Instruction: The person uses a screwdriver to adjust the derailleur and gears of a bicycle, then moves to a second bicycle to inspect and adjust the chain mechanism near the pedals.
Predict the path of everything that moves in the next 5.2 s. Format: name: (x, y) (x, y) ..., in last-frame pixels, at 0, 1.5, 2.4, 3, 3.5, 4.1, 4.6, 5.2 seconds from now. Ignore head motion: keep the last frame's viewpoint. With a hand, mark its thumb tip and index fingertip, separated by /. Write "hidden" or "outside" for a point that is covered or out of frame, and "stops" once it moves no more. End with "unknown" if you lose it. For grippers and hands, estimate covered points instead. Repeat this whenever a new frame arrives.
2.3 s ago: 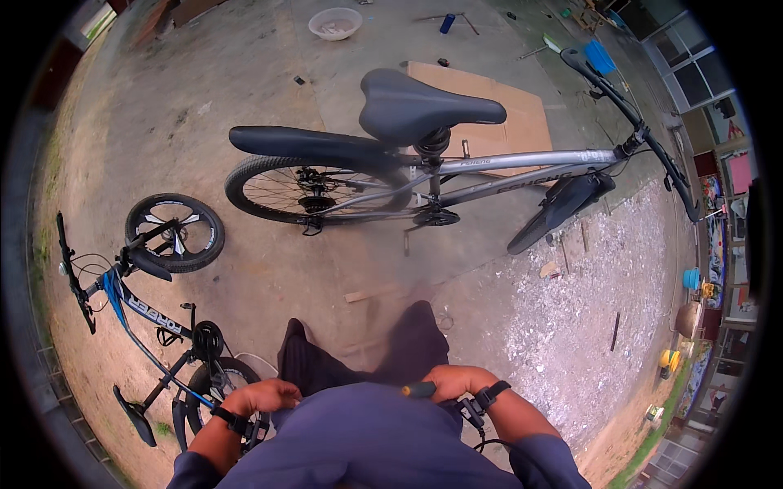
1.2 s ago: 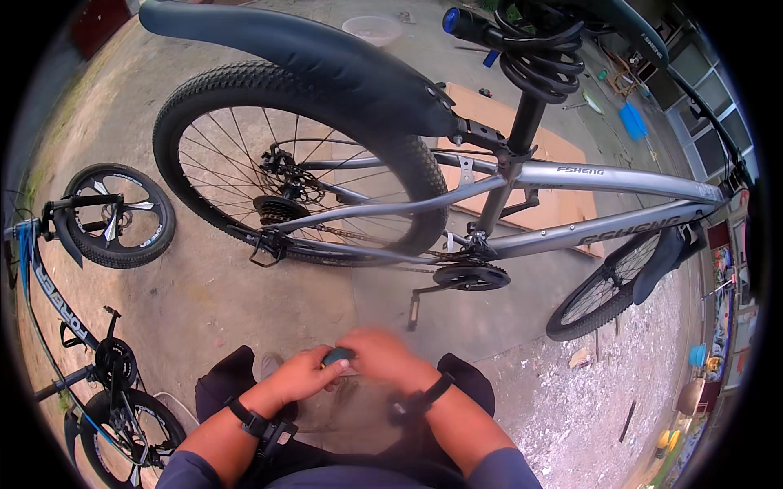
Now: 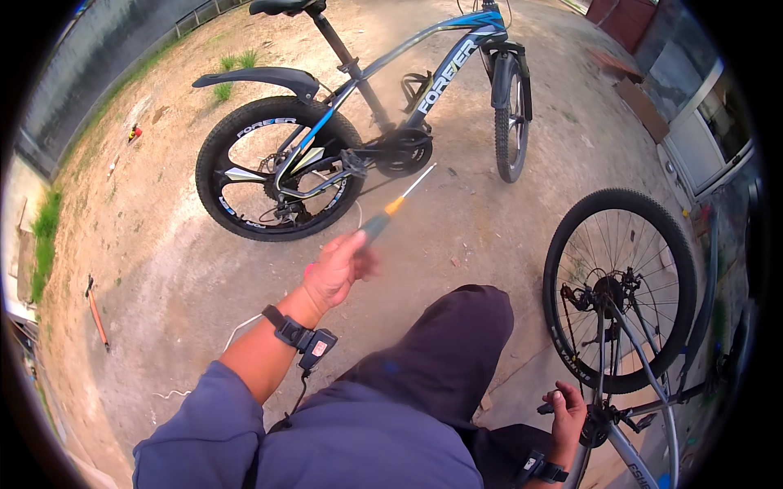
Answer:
green and yellow screwdriver: (390, 211) (313, 115) (384, 106) (603, 361) (658, 392) (652, 382) (653, 382) (653, 375)
left hand: (362, 235)/(373, 240) (319, 121)/(314, 116) (375, 109)/(376, 97) (573, 358)/(579, 337) (530, 365)/(534, 353) stops
right hand: (557, 392)/(560, 384) (576, 435)/(586, 435) (573, 382)/(591, 377) (587, 372)/(624, 353) (661, 392)/(683, 392) (653, 381)/(674, 380) (652, 381)/(674, 378) (653, 378)/(674, 369)

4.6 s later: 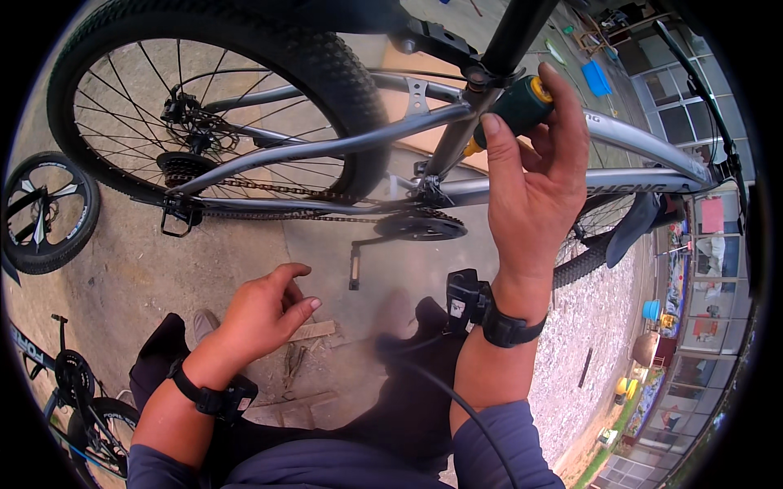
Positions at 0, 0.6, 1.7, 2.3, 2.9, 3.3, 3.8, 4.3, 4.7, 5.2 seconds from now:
green and yellow screwdriver: (497, 125) (479, 120) (473, 119) (495, 119) (491, 132) stops
left hand: (313, 305)/(303, 274) (310, 307)/(302, 275) (298, 310)/(294, 275) (302, 316)/(299, 280) stops
right hand: (492, 123)/(540, 75) (487, 121)/(518, 64) (480, 108)/(502, 61) (480, 103)/(518, 69) (508, 104)/(537, 68) (518, 119)/(542, 68) (531, 109)/(542, 71) (519, 104)/(545, 67) (533, 112)/(553, 71) (540, 115)/(548, 63)

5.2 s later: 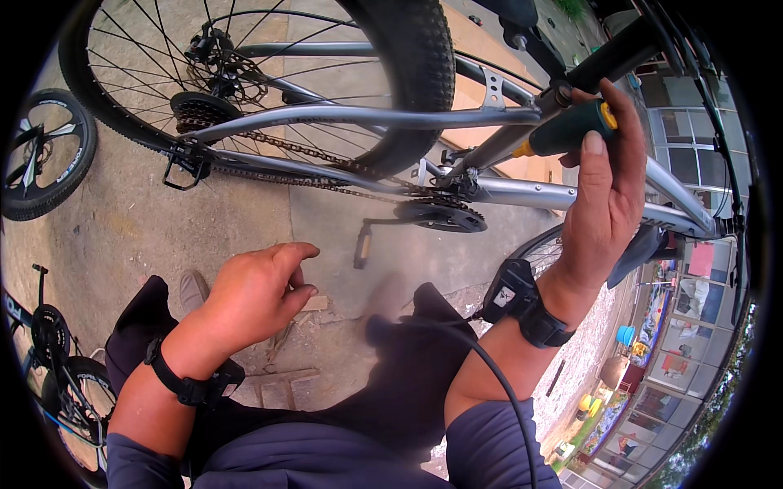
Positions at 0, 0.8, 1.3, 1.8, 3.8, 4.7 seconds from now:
right hand: (592, 132)/(608, 87) (576, 123)/(600, 87) (568, 118)/(596, 87) (575, 117)/(605, 93) (566, 120)/(595, 85) (547, 102)/(592, 81)

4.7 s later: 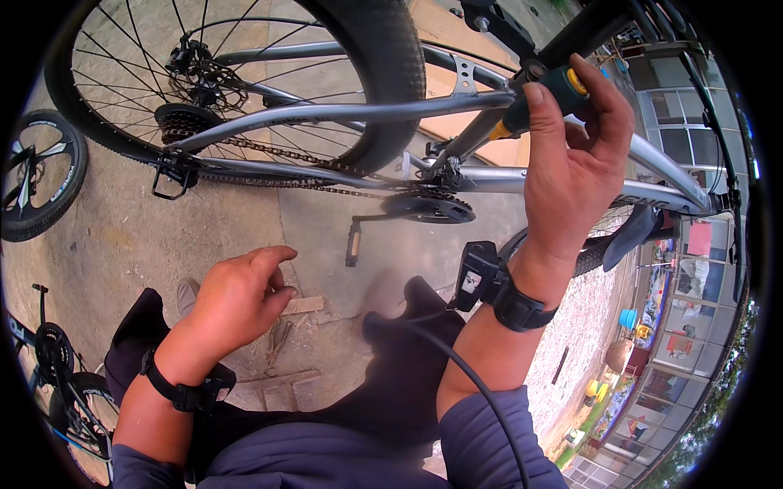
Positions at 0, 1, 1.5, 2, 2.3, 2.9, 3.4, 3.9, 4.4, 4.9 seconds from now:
green and yellow screwdriver: (516, 119) (531, 132) (537, 134) (537, 133) (534, 132) (532, 132) (525, 129) stops
right hand: (528, 89)/(572, 64) (553, 108)/(596, 90) (560, 110)/(601, 94) (561, 110)/(602, 94) (556, 108)/(598, 92) (553, 108)/(596, 91) (554, 111)/(587, 73) (551, 103)/(582, 68) (565, 115)/(589, 75) (550, 107)/(583, 74)

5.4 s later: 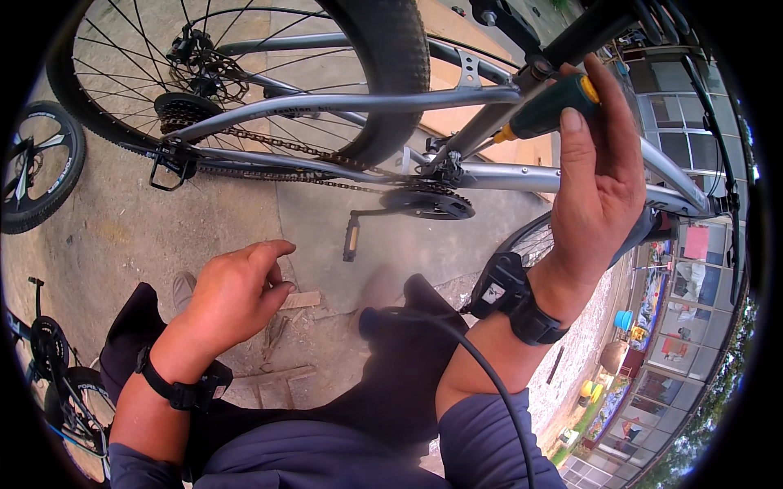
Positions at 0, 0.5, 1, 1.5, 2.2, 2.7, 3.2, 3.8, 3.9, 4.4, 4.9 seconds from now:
green and yellow screwdriver: (527, 121) (530, 129) (529, 123) (529, 122) (531, 122) (530, 120) (526, 118) (537, 128) (551, 134) (591, 186) (311, 303)
right hand: (573, 113)/(598, 65) (552, 98)/(593, 73) (570, 105)/(592, 68) (566, 101)/(593, 64) (557, 95)/(600, 78) (573, 110)/(592, 65) (557, 104)/(591, 65) (586, 124)/(604, 77) (601, 133)/(615, 87) (668, 217)/(695, 165) (322, 326)/(271, 314)

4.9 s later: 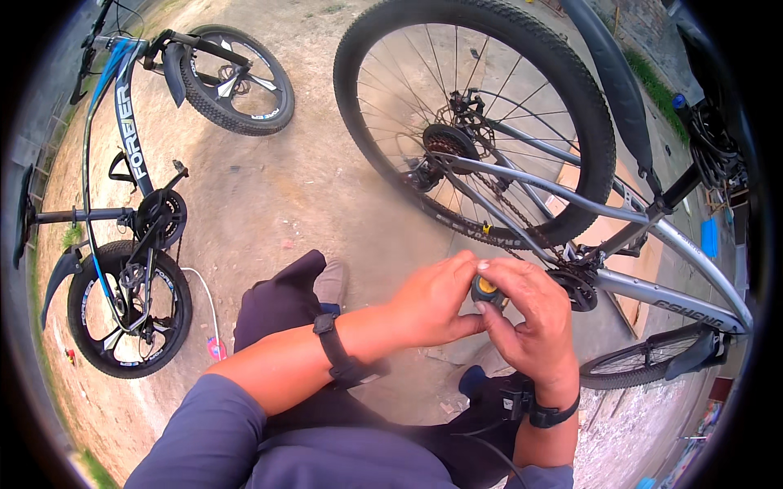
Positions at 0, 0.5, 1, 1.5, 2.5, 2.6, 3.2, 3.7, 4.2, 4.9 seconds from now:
green and yellow screwdriver: (487, 291) (208, 249) (195, 373) (207, 348) (186, 362) (182, 372) (200, 357) (201, 356) (187, 358) (204, 365)
left hand: (484, 314)/(496, 264) (239, 260)/(214, 228) (194, 382)/(199, 383) (204, 358)/(213, 355) (181, 366)/(187, 362) (178, 375)/(184, 371) (198, 361)/(206, 358) (199, 361)/(207, 358) (190, 366)/(190, 364) (211, 372)/(203, 369)
right hand: (491, 304)/(487, 268) (546, 281)/(566, 218) (573, 271)/(573, 253) (612, 273)/(612, 258) (577, 281)/(581, 268) (569, 274)/(573, 262) (604, 261)/(604, 249) (605, 256)/(605, 245) (606, 252)/(605, 240) (600, 256)/(599, 245)

